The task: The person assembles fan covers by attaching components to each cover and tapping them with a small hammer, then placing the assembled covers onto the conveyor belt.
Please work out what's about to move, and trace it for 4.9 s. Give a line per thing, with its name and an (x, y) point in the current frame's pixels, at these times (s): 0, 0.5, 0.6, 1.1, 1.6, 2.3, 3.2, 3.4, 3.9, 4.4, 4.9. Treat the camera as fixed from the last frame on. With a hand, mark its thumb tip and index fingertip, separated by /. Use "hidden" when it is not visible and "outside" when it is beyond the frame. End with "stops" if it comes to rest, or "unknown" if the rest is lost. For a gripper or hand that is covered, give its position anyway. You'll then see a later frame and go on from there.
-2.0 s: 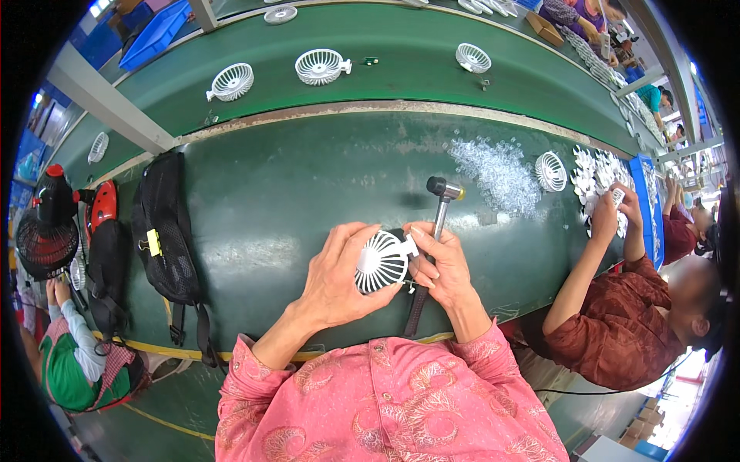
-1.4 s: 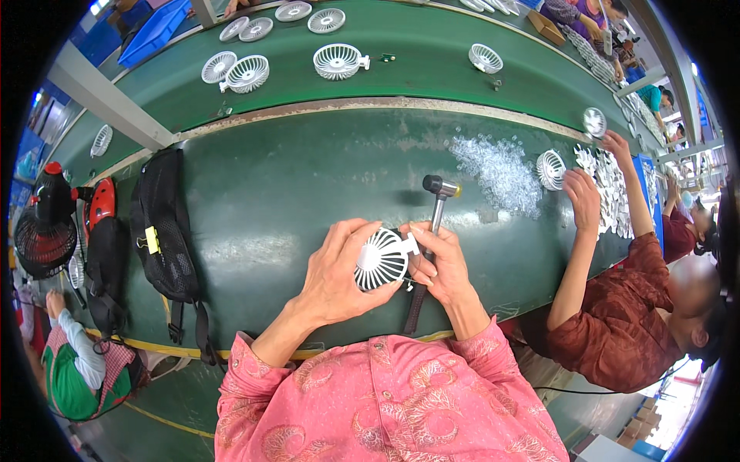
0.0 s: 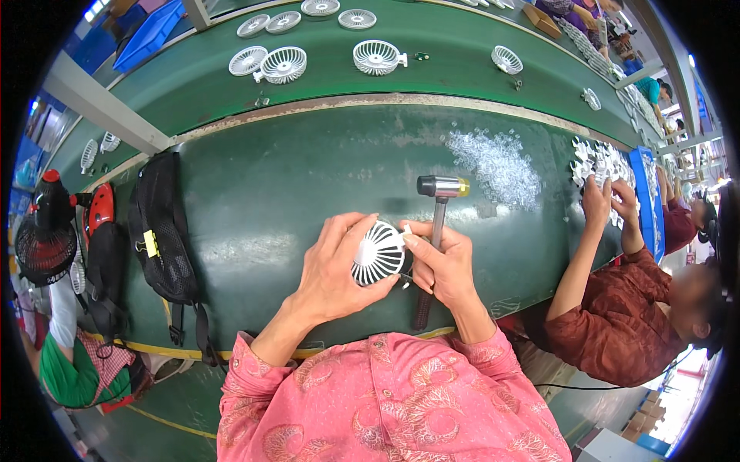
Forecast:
small hammer with black and yellow head: (437, 231) (440, 226) (442, 227) (432, 227) (433, 232) (485, 213) (527, 235) (490, 216) (447, 206) (425, 196) (416, 181)
white round fan cover: (375, 253) (374, 255) (379, 257) (381, 255) (373, 234) (290, 97) (282, 62) stops
white round fan cover: (377, 57) (377, 57) (377, 57) (377, 57) (377, 57) (377, 57) (460, 44) (446, 125) (378, 238) (371, 250) (378, 239)
left hand: (386, 275)/(375, 217) (386, 274)/(372, 220) (387, 276)/(375, 221) (391, 274)/(378, 219) (379, 256)/(355, 202) (286, 120)/(273, 100) (482, 94)/(465, 93) (456, 133)/(445, 151) (320, 217)/(327, 207) (342, 245)/(369, 254) (376, 251)/(397, 255)
right hand: (410, 235)/(401, 229) (410, 237)/(404, 230) (413, 239)/(404, 232) (405, 243)/(403, 229) (402, 242)/(403, 243) (463, 209)/(459, 209) (494, 212)/(490, 206) (456, 211)/(465, 188) (423, 208)/(411, 210) (401, 193)/(401, 222) (384, 180)/(397, 205)

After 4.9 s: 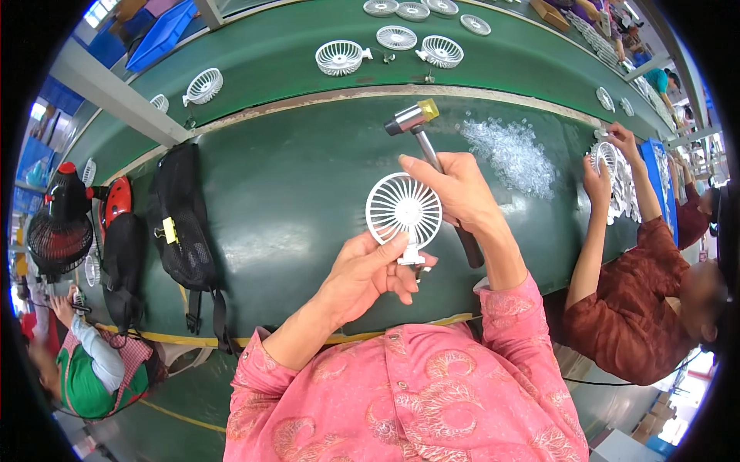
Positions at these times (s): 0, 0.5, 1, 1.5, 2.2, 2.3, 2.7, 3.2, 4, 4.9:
small hammer with black and yellow head: (435, 164) (438, 189) (427, 226) (418, 238) (446, 187) (437, 194) (472, 194) (487, 158) (452, 197) (439, 200)
white round fan cover: (404, 211) (381, 191) (371, 183) (379, 190) (398, 220) (399, 218) (387, 206) (378, 214) (380, 212) (382, 207)
left hand: (398, 230)/(418, 236) (387, 223)/(401, 220) (376, 216)/(386, 210) (382, 224)/(391, 228) (408, 257)/(409, 228) (407, 256)/(410, 228) (394, 244)/(398, 220) (375, 249)/(378, 226) (391, 255)/(378, 198) (398, 253)/(384, 194)
right hand: (404, 163)/(417, 188) (416, 188)/(420, 212) (412, 256)/(415, 231) (410, 256)/(415, 238) (423, 198)/(429, 207) (426, 205)/(434, 209) (469, 205)/(465, 182) (476, 158)/(481, 157) (436, 193)/(424, 198) (424, 200)/(410, 205)

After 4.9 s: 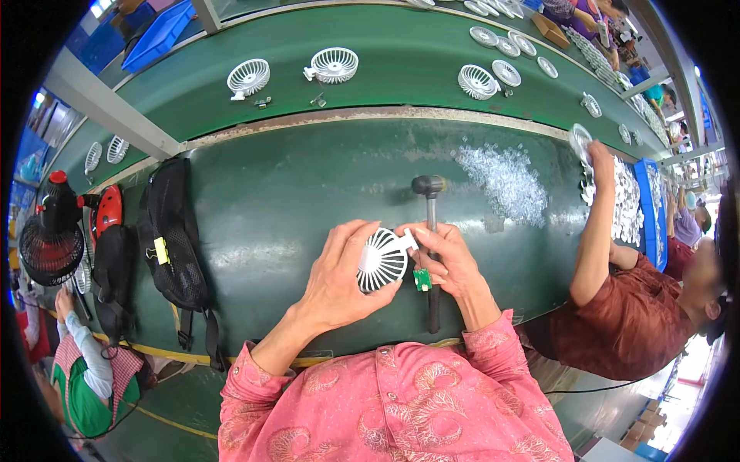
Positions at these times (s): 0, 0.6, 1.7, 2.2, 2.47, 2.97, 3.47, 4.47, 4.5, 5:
small hammer with black and yellow head: (432, 231) (491, 207) (406, 217) (416, 215) (411, 210) (401, 251) (417, 242) (426, 210) (430, 209) (432, 222)
white round fan cover: (379, 259) (424, 106) (543, 87) stops
white round fan cover: (334, 65) (334, 65) (372, 230) (377, 238) (375, 233) (360, 219) (369, 223) (377, 236) (382, 235) (371, 227)
left hand: (390, 283)/(378, 226) (407, 138)/(401, 103) (378, 310)/(383, 299) (368, 254)/(379, 252) (375, 252)/(387, 249) (359, 244)/(368, 238) (365, 246)/(369, 244) (384, 269)/(392, 250) (381, 267)/(390, 249) (370, 261)/(379, 243)
right hand: (418, 230)/(403, 235) (471, 195)/(464, 190) (388, 223)/(395, 221) (400, 227)/(412, 228) (395, 223)/(406, 218) (391, 281)/(392, 256) (406, 268)/(408, 252) (418, 220)/(432, 222) (420, 221)/(434, 220) (434, 230)/(438, 220)

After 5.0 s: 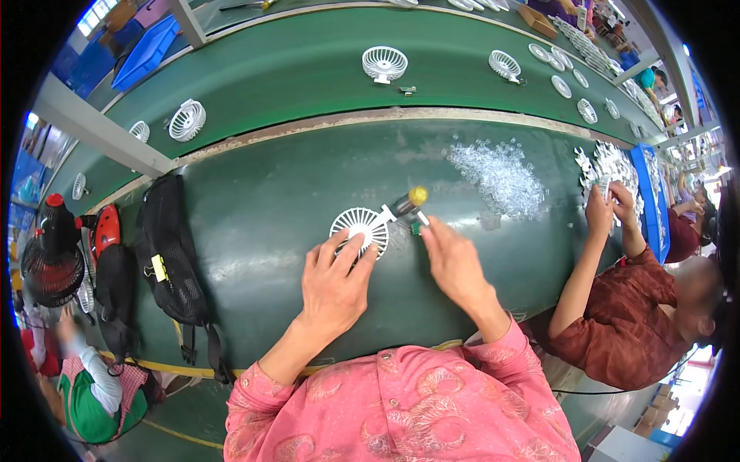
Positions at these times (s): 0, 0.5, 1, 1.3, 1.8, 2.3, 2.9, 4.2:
small hammer with black and yellow head: (425, 224) (473, 176) (460, 205) (433, 232) (428, 239) (425, 237) (466, 208) (438, 226)
white round fan cover: (358, 236) (353, 254) (353, 258) (373, 271) (382, 270) (373, 267) (373, 145) (468, 70)
white round fan cover: (187, 120) (187, 120) (187, 120) (187, 120) (187, 120) (187, 120) (187, 120) (381, 248)
left hand: (365, 267)/(372, 249) (361, 285)/(359, 267) (368, 278)/(353, 231) (380, 293)/(370, 242) unknown
right hand: (428, 232)/(432, 222) (464, 176)/(473, 173) (433, 212)/(438, 210) (416, 227)/(407, 236) (410, 228)/(398, 245) (401, 247)/(391, 244) (445, 199)/(437, 201) (420, 224)/(413, 238)

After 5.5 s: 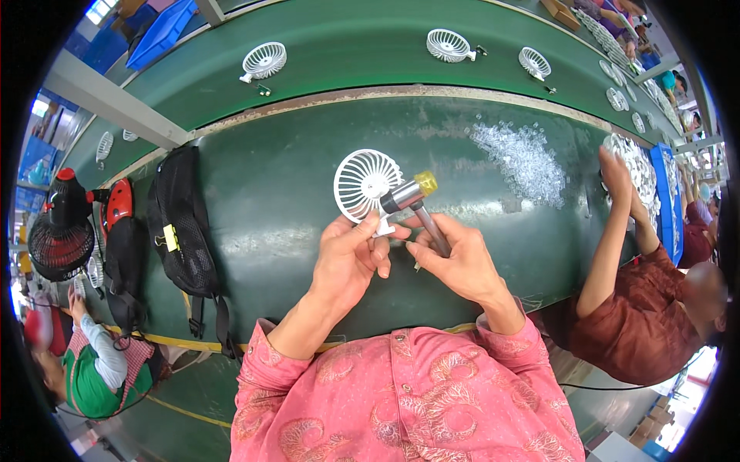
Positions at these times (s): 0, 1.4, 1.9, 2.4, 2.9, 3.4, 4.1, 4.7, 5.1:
small hammer with black and yellow head: (430, 226) (457, 229) (444, 193) (458, 207) (503, 160) (485, 186) (447, 219) (452, 217) (454, 221)
white round fan cover: (369, 186) (388, 219) (387, 219) (384, 215) (381, 218) (377, 222) (403, 244) (399, 243) (391, 246)
left hand: (372, 212)/(388, 209) (384, 238)/(391, 242) (401, 251)/(407, 229) (392, 250)/(401, 228) (379, 253)/(384, 235) (395, 248)/(376, 197) (405, 271)/(397, 213) (405, 266)/(388, 209) (403, 266)/(382, 210)
right hand: (412, 249)/(411, 228) (419, 233)/(426, 225) (437, 201)/(446, 196) (456, 209)/(457, 203) (493, 160)/(499, 163) (466, 184)/(464, 182) (435, 209)/(421, 220) (427, 228)/(416, 220) (424, 232)/(423, 229)

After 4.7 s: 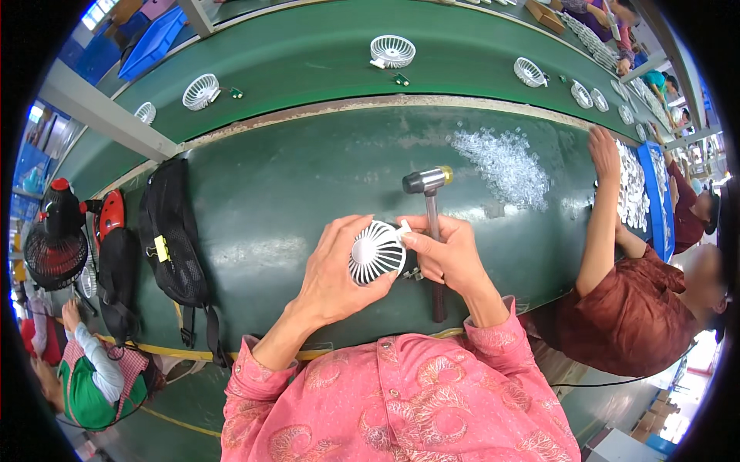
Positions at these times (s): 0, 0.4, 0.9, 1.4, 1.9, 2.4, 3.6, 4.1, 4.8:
small hammer with black and yellow head: (434, 225) (436, 229) (439, 235) (477, 216) (456, 228) (428, 207) (415, 190) (398, 244) (416, 236)
white round fan cover: (376, 253) (368, 255) (372, 251) (353, 114) (338, 35) stops
white round fan cover: (201, 91) (201, 91) (201, 91) (201, 91) (231, 72) (314, 159) (336, 226) (338, 208) (337, 216)
left hand: (387, 275)/(370, 219) (386, 274)/(363, 220) (383, 263)/(359, 217) (359, 143)/(347, 119) (288, 92)/(279, 77) (342, 233)/(338, 229) (366, 243)/(377, 238) (355, 232)/(367, 226) (362, 239)/(361, 229)
right hand: (409, 237)/(398, 229) (405, 241)/(405, 238) (412, 239)/(409, 238) (451, 213)/(450, 204) (432, 226)/(429, 227) (409, 207)/(409, 211) (393, 204)/(405, 195) (382, 263)/(387, 229) (403, 251)/(407, 238)

